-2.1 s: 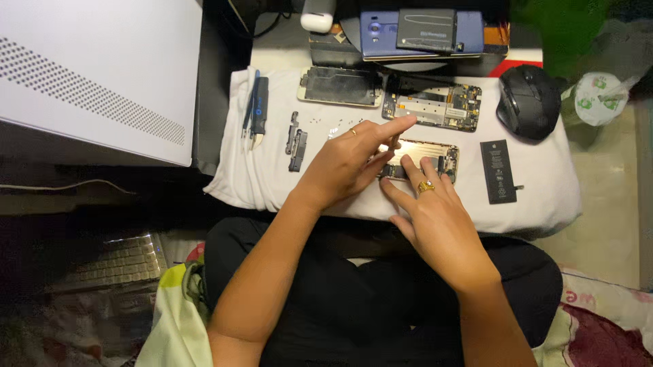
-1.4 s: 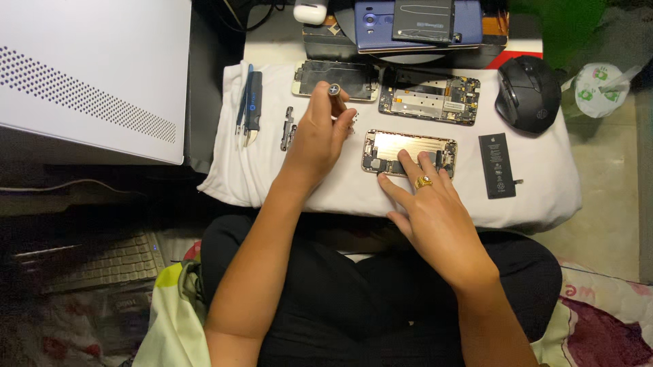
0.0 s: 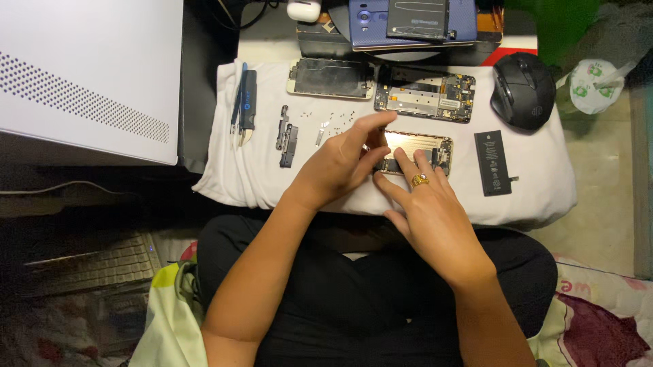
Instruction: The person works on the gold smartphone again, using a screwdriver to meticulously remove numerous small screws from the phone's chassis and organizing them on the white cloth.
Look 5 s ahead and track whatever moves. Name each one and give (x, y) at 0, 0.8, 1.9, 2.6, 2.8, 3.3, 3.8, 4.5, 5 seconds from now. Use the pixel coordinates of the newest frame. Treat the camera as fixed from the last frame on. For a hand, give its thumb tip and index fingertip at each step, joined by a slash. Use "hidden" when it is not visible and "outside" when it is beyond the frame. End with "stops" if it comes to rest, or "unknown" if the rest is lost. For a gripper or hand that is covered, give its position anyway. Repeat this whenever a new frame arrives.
gold precision screwdriver: (380, 140) (384, 153) stops
left hand: (383, 153)/(391, 117) (391, 161)/(410, 139) (389, 156)/(406, 139) (390, 156)/(409, 138) (388, 153)/(402, 134) (392, 155)/(406, 140) (387, 154)/(402, 138) (386, 155)/(403, 142) (395, 156)/(403, 132)

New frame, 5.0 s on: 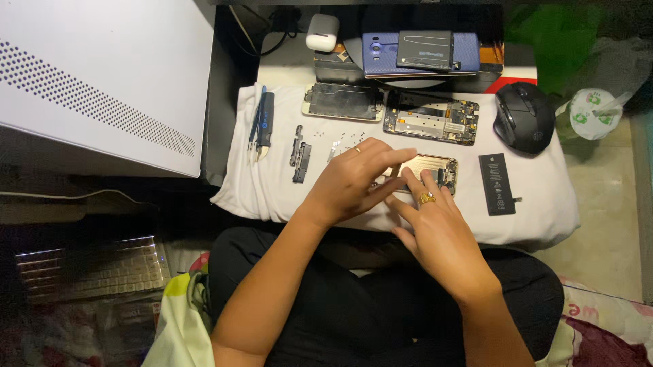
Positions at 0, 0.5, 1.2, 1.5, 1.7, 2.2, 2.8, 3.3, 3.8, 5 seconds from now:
gold precision screwdriver: (393, 171) (361, 135) (338, 121) (327, 118) (363, 132) (371, 144) (376, 152) (356, 134) (365, 131) (373, 144)
left hand: (404, 175)/(412, 152) (378, 151)/(360, 102) (354, 129)/(347, 119) (347, 124)/(339, 113) (373, 152)/(366, 107) (375, 159)/(380, 123) (377, 170)/(388, 138) (363, 144)/(360, 101) (366, 149)/(385, 145) (379, 169)/(377, 166)
right hand: (397, 231)/(389, 200) (395, 229)/(386, 195) (396, 229)/(387, 196) (395, 228)/(387, 196) (396, 230)/(387, 197) (396, 230)/(385, 195) (396, 229)/(386, 195) (397, 220)/(389, 192) (376, 187)/(384, 168) (387, 170)/(392, 170)

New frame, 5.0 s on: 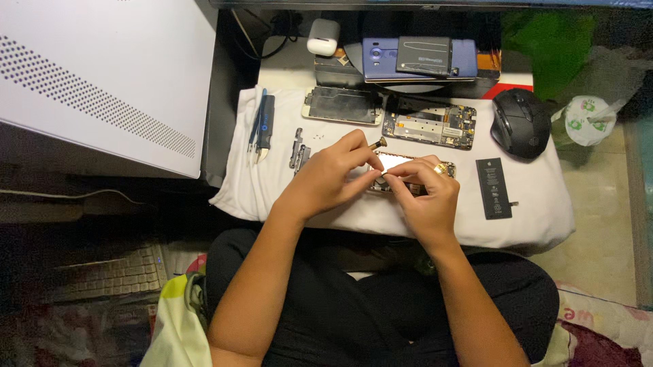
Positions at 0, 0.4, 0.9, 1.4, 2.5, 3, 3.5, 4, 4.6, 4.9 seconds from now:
gold smartphone chassis: (410, 174) (410, 176) (409, 177) (406, 179) (428, 153) (410, 184) (393, 192) stops
gold precision screwdriver: (371, 148) (326, 133) (313, 146) (351, 139) (361, 138) (327, 129) (341, 133) (370, 150) (393, 157) (405, 165)
small black phone component: (381, 180) (336, 165) (322, 181) hidden hidden hidden hidden (321, 176) stops
left hand: (378, 173)/(376, 169) (334, 156)/(327, 157) (317, 167)/(311, 170) (365, 157)/(367, 147) (375, 155)/(382, 146) (318, 123)/(325, 89) (346, 135)/(325, 95) (383, 156)/(372, 122) (403, 164)/(400, 135) (411, 168)/(422, 144)
right hand: (386, 173)/(390, 174) (405, 190)/(409, 162) (422, 206)/(423, 164) (420, 204)/(424, 158) (422, 168)/(433, 145) (429, 177)/(418, 156) (404, 190)/(402, 172) (404, 191)/(402, 173) (403, 190)/(402, 172) (404, 192)/(408, 176)

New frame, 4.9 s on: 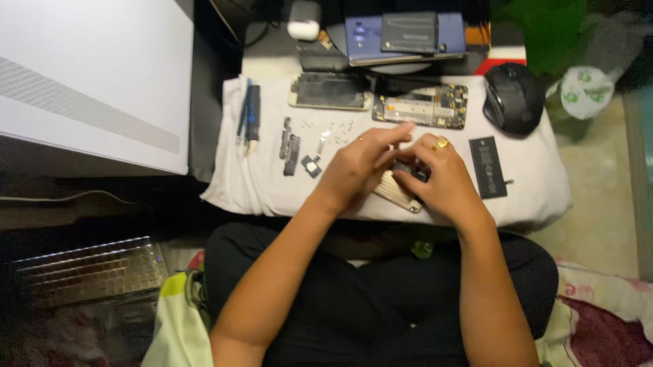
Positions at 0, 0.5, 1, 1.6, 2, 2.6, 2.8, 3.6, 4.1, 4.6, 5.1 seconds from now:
gold precision screwdriver: (395, 149) (396, 147) (399, 143) (404, 145) (403, 147) (402, 144) (400, 144) (398, 141) (386, 131) (389, 132) (398, 142)
left hand: (402, 151)/(411, 126) (407, 150)/(414, 121) (405, 150)/(416, 116) (408, 150)/(422, 119) (406, 150)/(422, 120) (404, 151)/(421, 118) (402, 152)/(416, 117) (404, 152)/(409, 113) (393, 141)/(387, 100) (398, 145)/(394, 103) (404, 150)/(411, 115)

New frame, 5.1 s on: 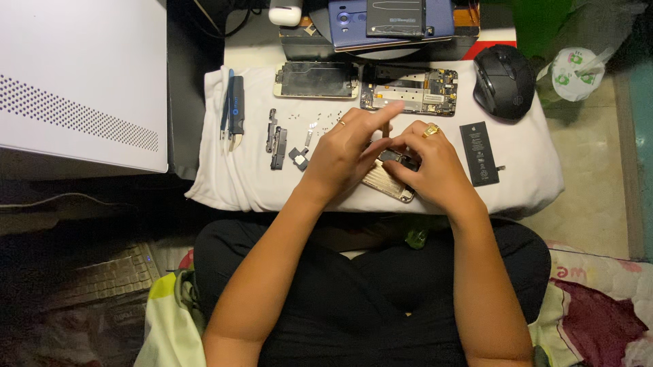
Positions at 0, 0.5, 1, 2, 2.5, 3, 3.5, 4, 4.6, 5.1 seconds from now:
left hand: (393, 139)/(398, 103) (395, 139)/(407, 111) (397, 137)/(412, 111) (395, 141)/(415, 112) (400, 143)/(415, 112) (396, 141)/(407, 109) stops

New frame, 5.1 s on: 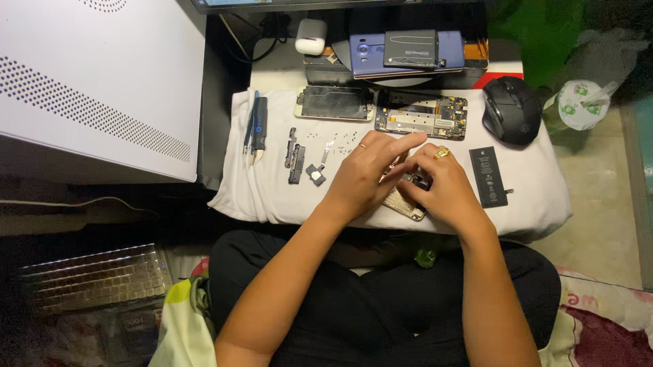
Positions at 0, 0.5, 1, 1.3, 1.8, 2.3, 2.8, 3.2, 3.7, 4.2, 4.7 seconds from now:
gold smartphone chassis: (394, 189) (393, 189) (389, 183) (388, 182) (399, 177) (400, 175) (401, 177) (403, 176) (392, 181) stops
gold precision screwdriver: (402, 158) (403, 158) (322, 114) (312, 111) (302, 108) (304, 112) (302, 101) (295, 108) (297, 148) (316, 145) (339, 143)
small black phone component: (315, 175) (315, 175) (315, 175) (315, 175) (315, 175) (315, 175) (315, 175) (315, 175) (316, 176) (334, 169) (362, 168)
left hand: (411, 164)/(422, 134) (409, 159)/(424, 135) (330, 116)/(304, 82) (321, 115)/(295, 79) (308, 111)/(287, 76) (311, 115)/(294, 77) (310, 114)/(325, 103) (297, 131)/(313, 124) (318, 189)/(304, 170) (335, 164)/(325, 162) (364, 160)/(357, 157)
right hand: (398, 185)/(404, 172) (398, 185)/(404, 172) (377, 202)/(394, 161) (381, 206)/(388, 160) (396, 200)/(391, 162) (398, 196)/(393, 161) (392, 193)/(409, 162) (388, 193)/(419, 150) (405, 195)/(411, 162) (407, 195)/(409, 189) (393, 191)/(399, 181)

